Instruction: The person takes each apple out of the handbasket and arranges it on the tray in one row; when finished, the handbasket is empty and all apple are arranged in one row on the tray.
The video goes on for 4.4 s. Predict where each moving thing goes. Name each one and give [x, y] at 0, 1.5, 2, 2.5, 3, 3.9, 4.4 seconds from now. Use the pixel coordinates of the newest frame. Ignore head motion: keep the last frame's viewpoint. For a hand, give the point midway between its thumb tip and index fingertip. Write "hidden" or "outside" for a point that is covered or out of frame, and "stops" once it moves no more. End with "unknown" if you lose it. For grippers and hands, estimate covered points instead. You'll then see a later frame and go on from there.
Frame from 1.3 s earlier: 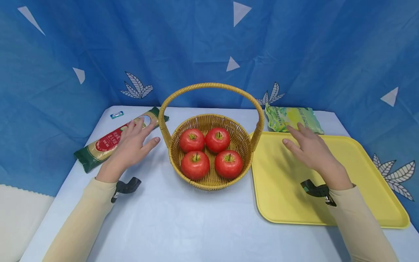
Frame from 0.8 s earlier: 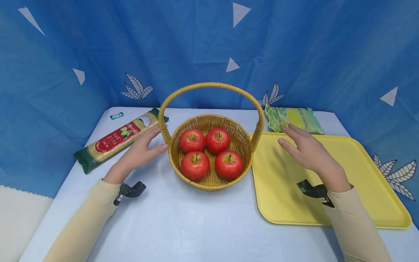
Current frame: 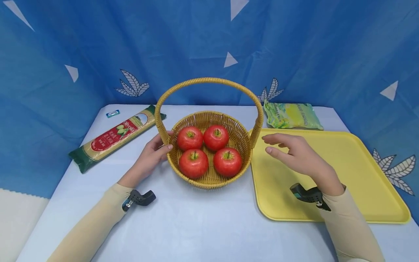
red apple: [227, 162] [223, 163] [222, 163] [221, 163] [221, 163] [229, 158] [257, 160]
right hand: [265, 145] [218, 159] [215, 164] [213, 168] [214, 167] [225, 160] [255, 161]

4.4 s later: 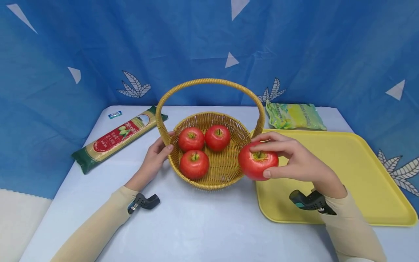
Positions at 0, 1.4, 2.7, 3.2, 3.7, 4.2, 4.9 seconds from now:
red apple: [258, 161] [278, 142] [271, 148] stops
right hand: [257, 163] [278, 137] [271, 144] [271, 144] [271, 144] [278, 139] [281, 138]

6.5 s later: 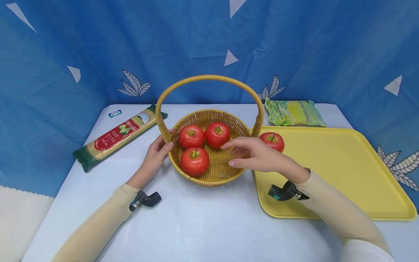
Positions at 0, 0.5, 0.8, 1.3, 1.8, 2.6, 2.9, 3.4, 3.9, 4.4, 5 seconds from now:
red apple: [194, 162] [194, 162] [194, 162] [194, 162] [198, 164] [204, 166] [204, 166] [204, 167] [206, 166] [222, 162] [250, 159]
right hand: [226, 158] [202, 159] [196, 160] [195, 164] [195, 165] [199, 167] [198, 168] [198, 169] [200, 168] [217, 160] [249, 158]

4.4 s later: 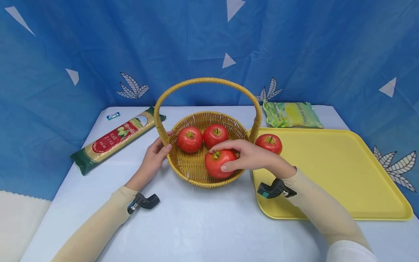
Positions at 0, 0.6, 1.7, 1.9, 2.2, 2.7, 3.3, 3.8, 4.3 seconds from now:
red apple: [221, 163] [249, 160] [301, 141] [302, 140] [302, 141] [298, 147] stops
right hand: [215, 162] [247, 159] [304, 137] [306, 135] [306, 137] [300, 144] stops

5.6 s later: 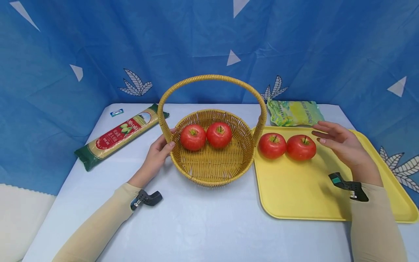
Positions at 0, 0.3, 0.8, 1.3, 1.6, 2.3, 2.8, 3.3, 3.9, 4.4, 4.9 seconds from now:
red apple: [219, 135] [219, 135] [219, 135] [219, 135] [219, 135] [219, 134] [219, 136] [218, 137] [217, 146] [216, 151] [215, 151]
right hand: [320, 131] [325, 125] [294, 139] [255, 151] [233, 149] [217, 133] [216, 132] [214, 135] [211, 143] [208, 149] [209, 150]

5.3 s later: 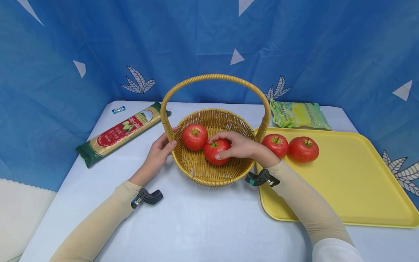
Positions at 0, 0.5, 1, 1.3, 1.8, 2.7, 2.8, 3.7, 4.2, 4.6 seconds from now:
red apple: [217, 151] [217, 152] [216, 152] [217, 152] [232, 150] [293, 153] [301, 149] [339, 141] [336, 150] [334, 151]
right hand: [212, 151] [212, 154] [212, 154] [213, 155] [228, 154] [294, 157] [304, 152] [343, 138] [340, 148] [336, 149]

